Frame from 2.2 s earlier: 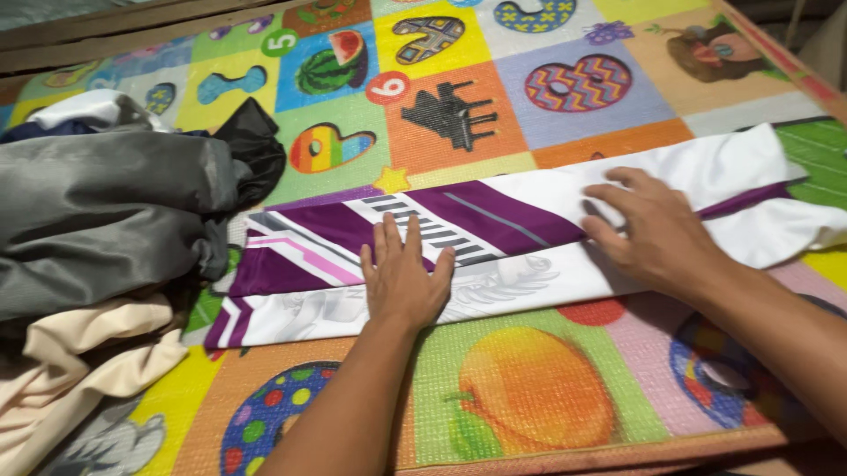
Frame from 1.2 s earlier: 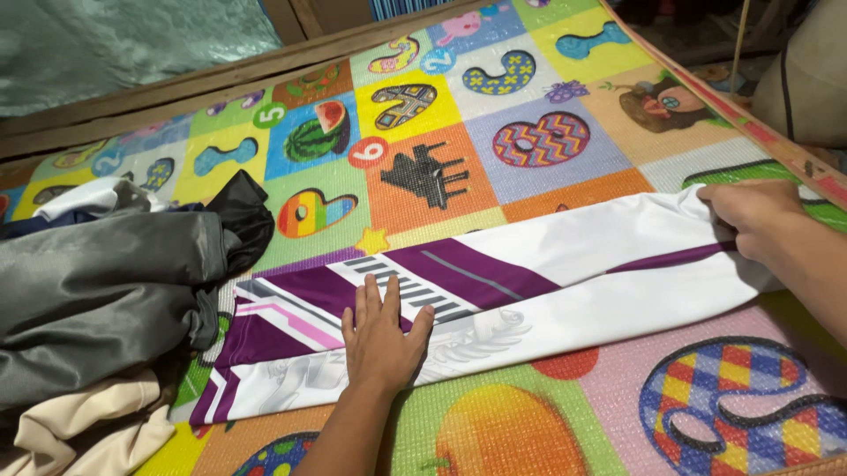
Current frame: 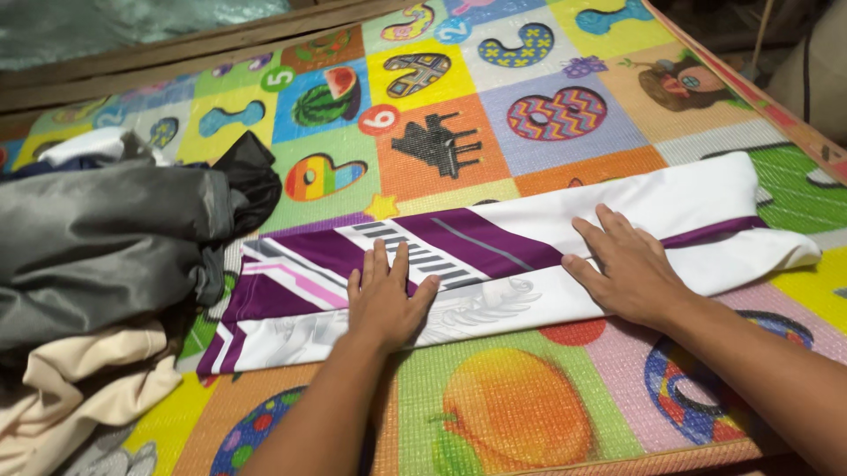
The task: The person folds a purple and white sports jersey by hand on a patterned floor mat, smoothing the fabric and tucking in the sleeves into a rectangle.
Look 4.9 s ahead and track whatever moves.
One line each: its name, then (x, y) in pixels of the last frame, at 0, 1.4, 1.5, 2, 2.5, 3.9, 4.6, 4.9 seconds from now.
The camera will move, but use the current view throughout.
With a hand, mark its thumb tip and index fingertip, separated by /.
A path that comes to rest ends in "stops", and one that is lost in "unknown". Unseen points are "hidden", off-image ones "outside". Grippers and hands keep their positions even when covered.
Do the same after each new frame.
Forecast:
purple and white sports jersey: (503, 268) (489, 277) (492, 276) (494, 269) (505, 274) (495, 279) (561, 262) (569, 271)
left hand: (431, 279)/(395, 243) (261, 313)/(242, 279) (262, 311)/(246, 278) (263, 307)/(246, 273) (262, 312)/(245, 279) (247, 308)/(225, 309) (517, 253)/(503, 211) (495, 266)/(484, 242)
right hand: (569, 262)/(579, 221) (618, 239)/(631, 214) (552, 243)/(558, 213) (531, 240)/(540, 203) (642, 207)/(658, 177) (488, 309)/(501, 260) (532, 225)/(508, 239) (544, 259)/(538, 263)

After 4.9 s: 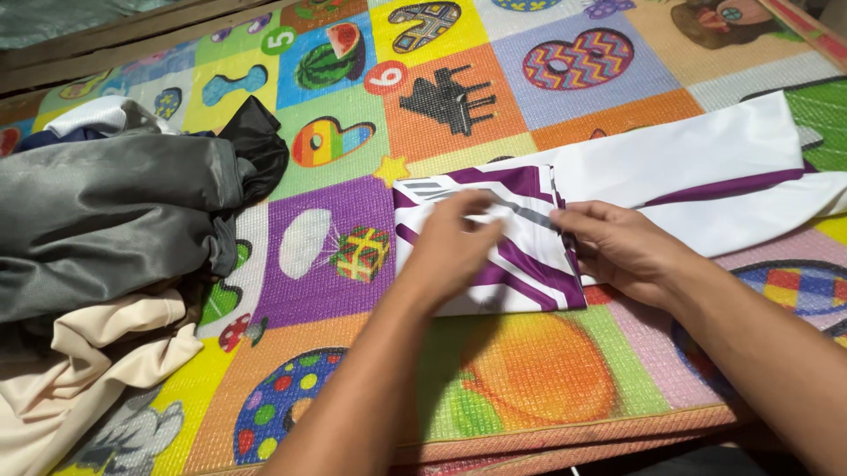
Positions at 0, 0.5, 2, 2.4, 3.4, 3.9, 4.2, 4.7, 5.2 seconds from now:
purple and white sports jersey: (582, 225) (545, 236) (440, 245) (453, 238) (478, 239) (471, 232) (472, 240) (479, 235) (471, 229)
left hand: (505, 222)/(493, 199) (403, 265)/(394, 253) (316, 266)/(295, 235) (356, 315)/(318, 270) (348, 314)/(337, 299) (333, 290)/(333, 289) (330, 314)/(325, 285) (342, 314)/(349, 291) (345, 307)/(342, 295)
right hand: (556, 214)/(549, 220) (531, 243)/(528, 245) (527, 234)/(535, 208) (572, 203)/(578, 173) (498, 259)/(540, 197) (492, 254)/(531, 190) (489, 260)/(530, 196) (476, 230)/(488, 189) (522, 191)/(546, 152)

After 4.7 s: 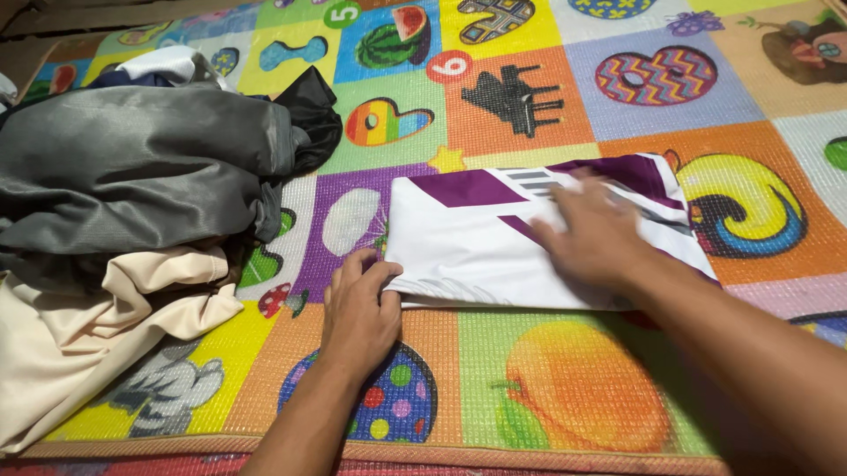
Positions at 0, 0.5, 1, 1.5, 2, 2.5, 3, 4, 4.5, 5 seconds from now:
purple and white sports jersey: (536, 234) (529, 227) (526, 226) (534, 221) (545, 229) (538, 235) (514, 101) (510, 226) (532, 229) (536, 225)
left hand: (387, 293)/(394, 271) (393, 286)/(390, 273) (453, 234)/(424, 199) (479, 264)/(426, 205) (429, 192)/(393, 164) (400, 200)/(392, 194) (369, 138)/(355, 130) (382, 284)/(388, 275) (408, 296)/(409, 286) (413, 294)/(415, 284)
right hand: (533, 228)/(549, 189) (586, 196)/(614, 160) (582, 200)/(610, 159) (590, 209)/(612, 155) (596, 172)/(604, 127) (623, 195)/(629, 165) (676, 112)/(681, 89) (645, 257)/(643, 243) (633, 191)/(633, 170) (627, 160)/(635, 125)

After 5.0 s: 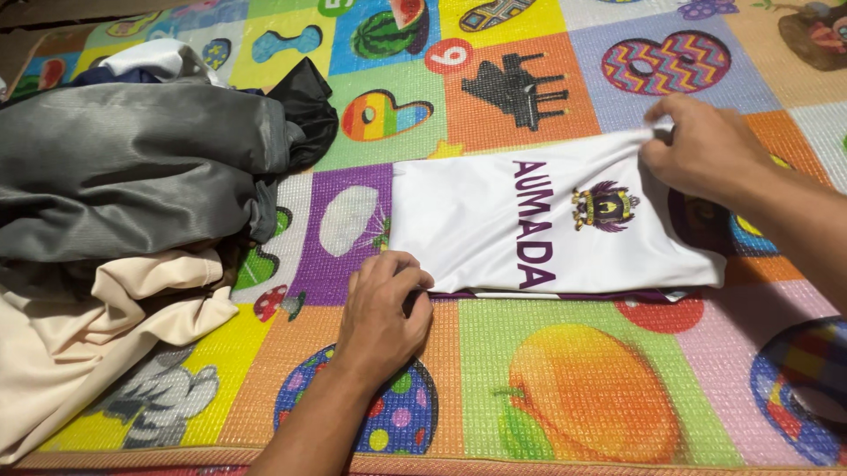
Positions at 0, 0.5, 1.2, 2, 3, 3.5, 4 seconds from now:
purple and white sports jersey: (549, 222) (545, 227) (530, 232) (533, 231) (558, 225) stops
left hand: (421, 295)/(424, 285) (418, 297)/(418, 289) (397, 297)/(397, 294) (390, 288)/(384, 276) (496, 279)/(452, 228) (527, 305)/(445, 221) (528, 309)/(445, 224)
right hand: (646, 153)/(655, 115) (596, 293)/(607, 217) (599, 294)/(605, 226) (599, 291)/(610, 227) (513, 235)/(510, 190) (471, 216)/(467, 177) (564, 207)/(562, 165)

